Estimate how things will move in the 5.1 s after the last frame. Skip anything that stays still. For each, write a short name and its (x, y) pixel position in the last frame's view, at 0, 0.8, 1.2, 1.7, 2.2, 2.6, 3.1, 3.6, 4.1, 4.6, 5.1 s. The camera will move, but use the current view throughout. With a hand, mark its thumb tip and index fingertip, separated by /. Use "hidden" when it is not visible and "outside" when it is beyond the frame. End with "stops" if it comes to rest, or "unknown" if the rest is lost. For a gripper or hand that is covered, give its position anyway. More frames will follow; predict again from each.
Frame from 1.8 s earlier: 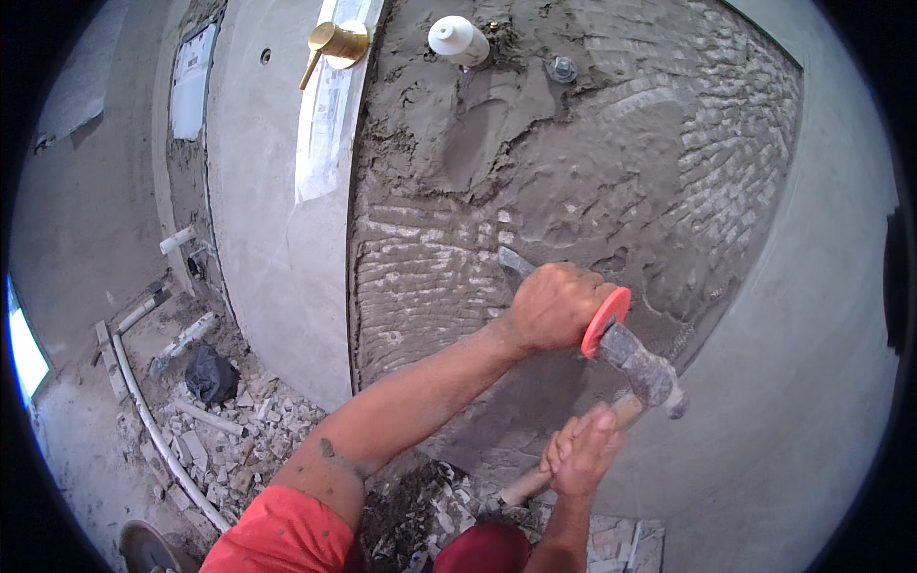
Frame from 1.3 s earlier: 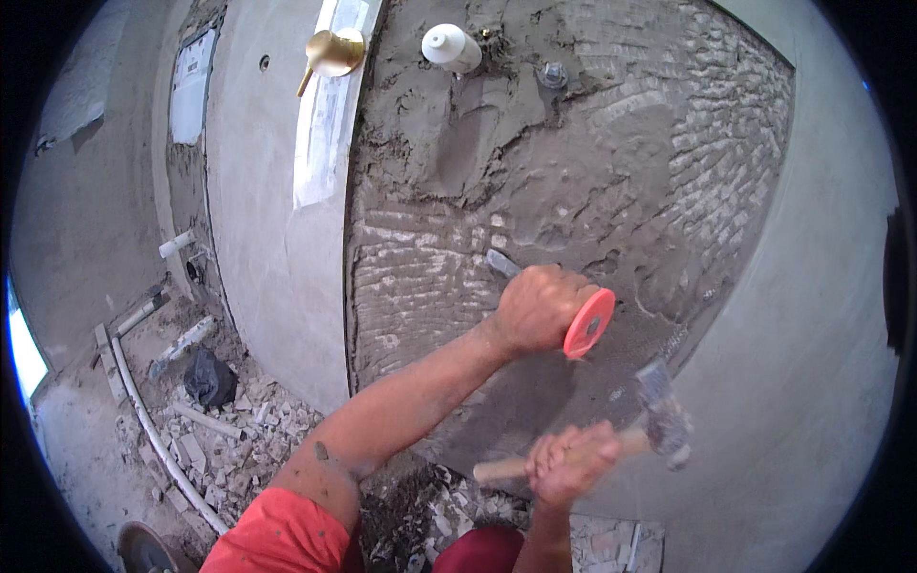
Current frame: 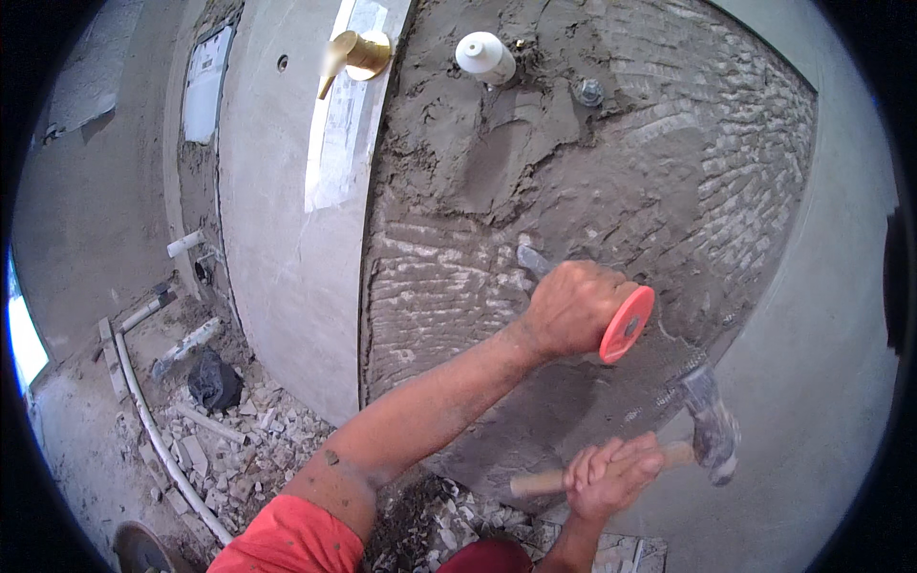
chisel with orange hand guard: (590, 298) (569, 369) (572, 361) (574, 358) (573, 349) (571, 347) (576, 344) (564, 351) (552, 341) (522, 377) (578, 384)
hammer with wooden handle: (676, 453) (595, 487) (599, 478) (632, 500) (605, 458) (617, 451) (638, 485) (647, 515) (591, 449) (607, 471) (649, 572)
left hand: (622, 316)/(614, 307) (597, 397)/(600, 384) (603, 387)/(607, 371) (604, 383)/(607, 366) (597, 376)/(603, 357) (598, 372)/(600, 355) (602, 365)/(598, 354) (593, 377)/(594, 360) (576, 369)/(584, 346) (536, 404)/(538, 389) (608, 406)/(613, 392)
right hand: (654, 449)/(616, 446) (557, 506)/(573, 484) (579, 484)/(585, 477) (615, 507)/(585, 505) (604, 471)/(577, 472) (604, 461)/(583, 467) (619, 477)/(584, 479) (627, 510)/(597, 495) (570, 458)/(553, 465) (601, 487)/(565, 486) outside/(606, 540)

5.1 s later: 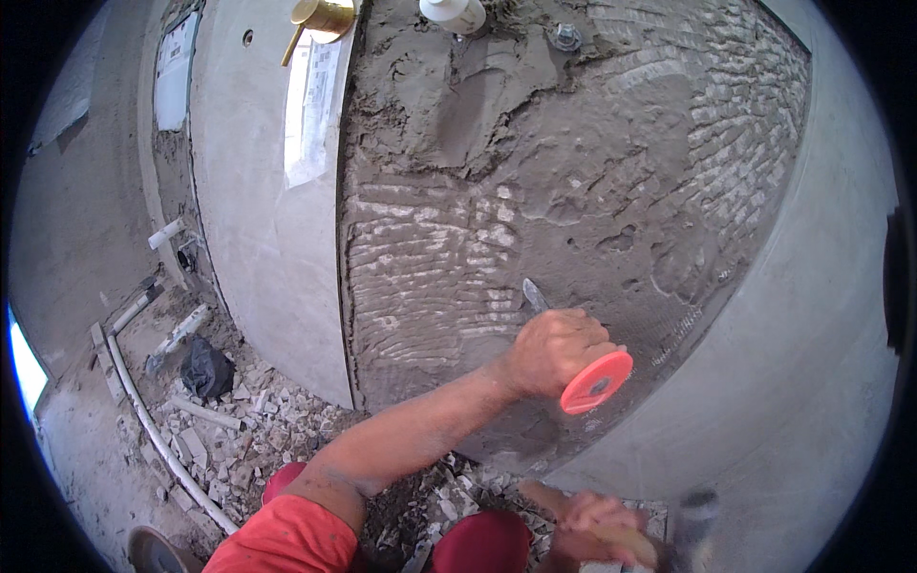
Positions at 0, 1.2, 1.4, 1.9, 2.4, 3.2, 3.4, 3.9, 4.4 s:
chisel with orange hand guard: (572, 347) (577, 324) (573, 323) (567, 318) (549, 326) (585, 359) (582, 346) (588, 342) (587, 332)
hammer with wooden handle: (652, 546) (625, 451) (660, 475) (621, 439) (620, 431) (647, 535) (639, 480) (662, 511) (648, 429)
left hand: (604, 370)/(609, 355) (608, 350)/(611, 331) (603, 347)/(606, 327) (599, 333)/(597, 319) (584, 350)/(587, 331) (615, 381)/(621, 364) (615, 369)/(622, 349) (621, 364)/(621, 346) (620, 346)/(615, 336)
right hand: (625, 548)/(607, 513) (589, 473)/(586, 447) (638, 484)/(601, 478) (618, 435)/(580, 444) (611, 444)/(578, 458) (608, 531)/(598, 496) (598, 497)/(600, 474) (639, 496)/(613, 481) (637, 441)/(612, 445)

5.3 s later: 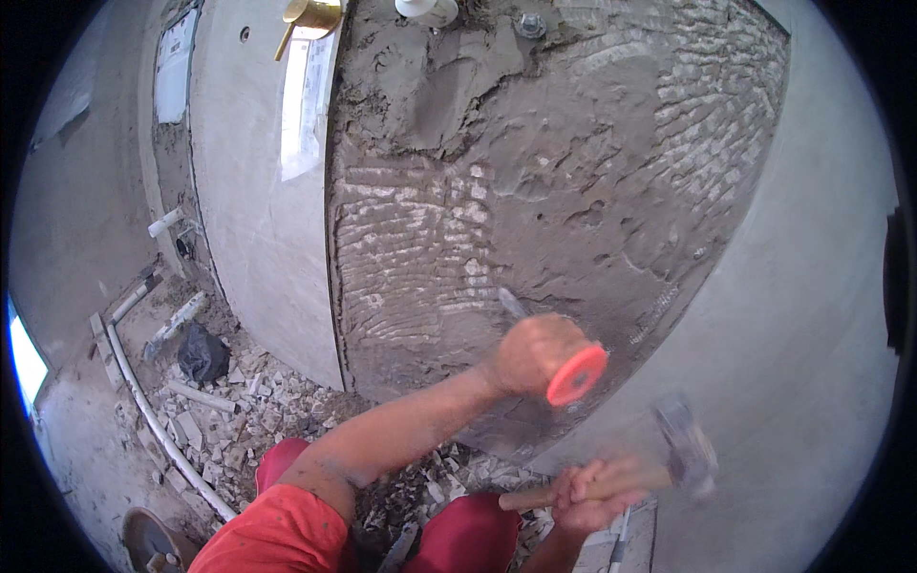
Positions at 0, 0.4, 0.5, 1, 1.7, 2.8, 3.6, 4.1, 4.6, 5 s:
chisel with orange hand guard: (550, 345) (569, 343) (570, 342) (576, 335) (579, 322) (541, 316) (508, 330) (511, 324) (515, 311) (513, 308)
hammer with wooden handle: (653, 474) (595, 460) (633, 490) (654, 506) (669, 472) (588, 420) (570, 439) (566, 440) (593, 428) (566, 415)
left hand: (588, 361)/(586, 350) (595, 371)/(608, 349) (596, 369)/(608, 347) (609, 355)/(609, 341) (610, 336)/(611, 322) (569, 338)/(570, 322) (535, 352)/(538, 331) (540, 346)/(547, 325) (547, 330)/(543, 317) (542, 332)/(544, 313)
right hand: (640, 488)/(606, 472) (570, 474)/(567, 473) (598, 499)/(587, 488) (611, 480)/(600, 459) (640, 448)/(607, 446) (572, 434)/(563, 439) (545, 438)/(535, 444) (537, 451)/(542, 445) (576, 442)/(558, 442) (553, 433)/(548, 433)

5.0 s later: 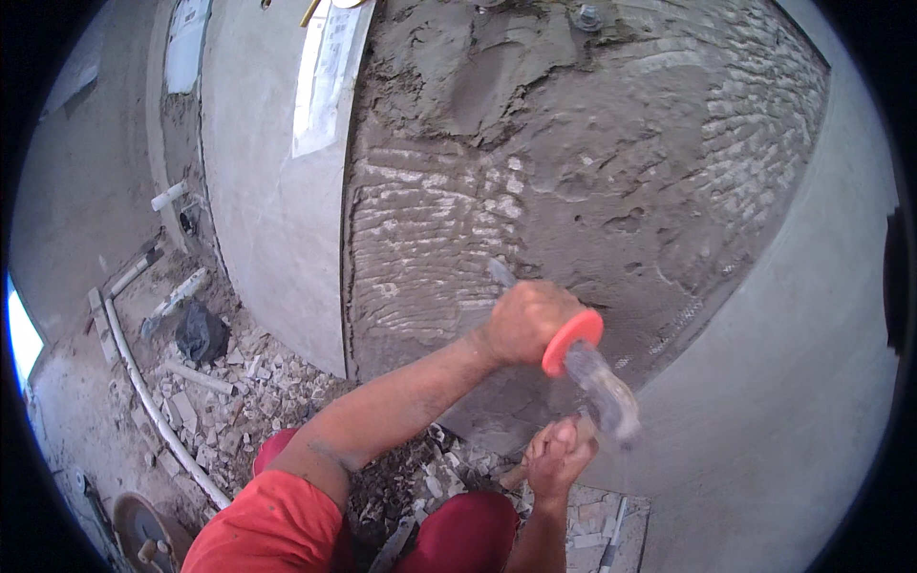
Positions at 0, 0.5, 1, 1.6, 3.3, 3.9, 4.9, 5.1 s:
chisel with orange hand guard: (545, 314) (479, 328) (363, 423) (381, 418) hidden hidden hidden hidden
hammer with wooden handle: (586, 425) (597, 414) (514, 436) (494, 434) (485, 452) (494, 452) (491, 445) (490, 439)
left hand: (572, 340)/(577, 321) (494, 351)/(489, 340) (359, 430)/(360, 433) (376, 431)/(378, 429) unknown
right hand: (573, 444)/(565, 442) (578, 425)/(562, 431) (497, 451)/(490, 445) (493, 426)/(482, 444) (484, 434)/(486, 453) (486, 446)/(480, 443) (495, 442)/(478, 451) (490, 437)/(476, 447)

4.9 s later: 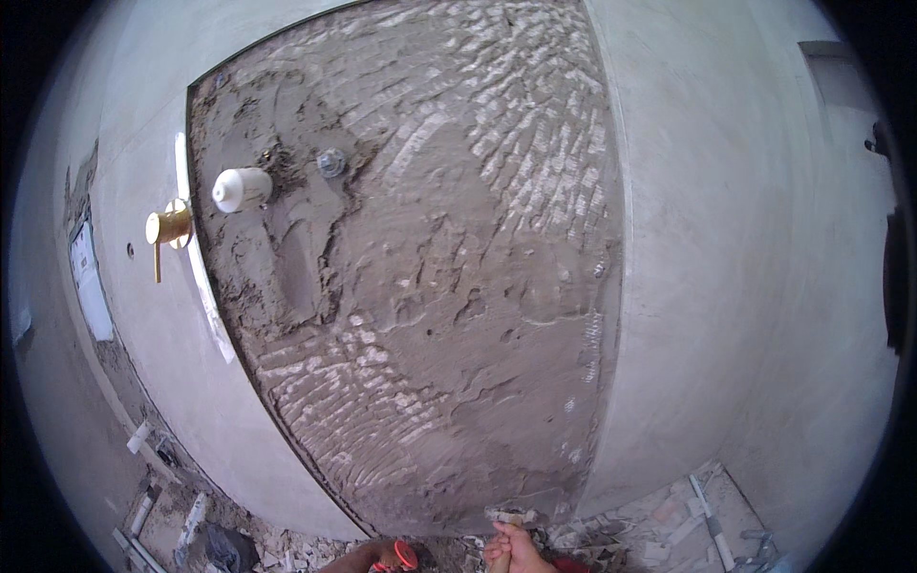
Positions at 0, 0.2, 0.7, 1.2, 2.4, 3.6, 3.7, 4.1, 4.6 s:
chisel with orange hand guard: hidden hidden hidden hidden hidden (447, 571) (434, 562) (465, 549) (466, 487)
hammer with wooden handle: (509, 530) (506, 525) (513, 515) (518, 514) (357, 532) (332, 560) (304, 557) (437, 559) (609, 507)
right hand: (511, 526)/(501, 541) (506, 524)/(498, 538) (498, 503)/(495, 517) (499, 498)/(500, 511) (340, 553)/(350, 551) outside outside outside/(428, 571) (600, 530)/(573, 527)

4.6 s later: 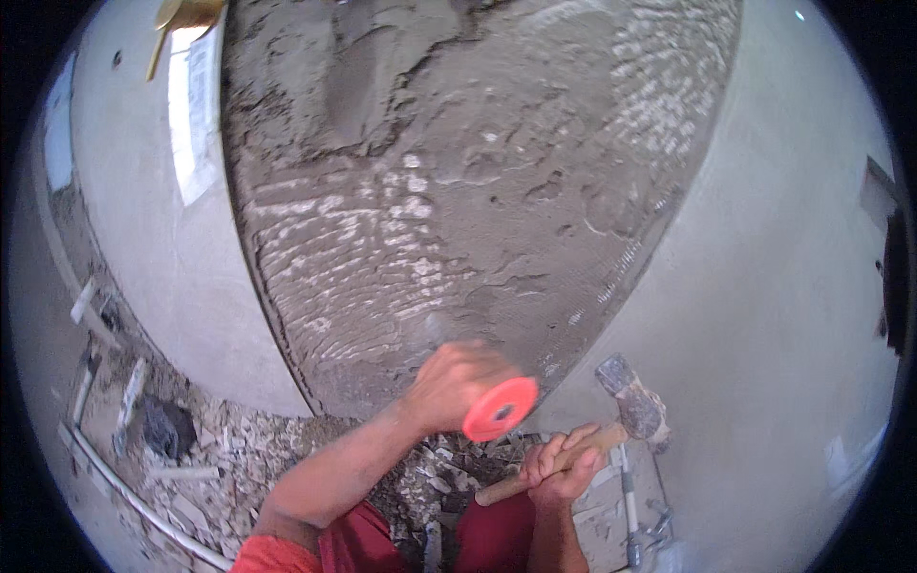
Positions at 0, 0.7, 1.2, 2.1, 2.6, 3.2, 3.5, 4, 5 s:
chisel with orange hand guard: (480, 384) (537, 293) (537, 290) (541, 284) (548, 278) (545, 271) (549, 271) (546, 267) (543, 254)
hammer with wooden handle: (610, 434) (596, 415) (617, 428) (669, 438) (683, 465) (621, 379) (613, 381) (629, 358) (627, 340)
left hand: (506, 404)/(505, 387) (575, 320)/(575, 304) (577, 309)/(581, 294) (579, 298)/(581, 286) (585, 299)/(587, 281) (581, 291)/(579, 278) (584, 293)/(586, 275) (584, 280)/(580, 268) (588, 270)/(581, 264)
right hand: (602, 455)/(568, 446) (552, 452)/(559, 425) (591, 446)/(573, 428) (650, 454)/(616, 431) (660, 454)/(621, 428) (626, 401)/(586, 409) (622, 399)/(582, 406) (626, 376)/(589, 384) (631, 356)/(588, 359)

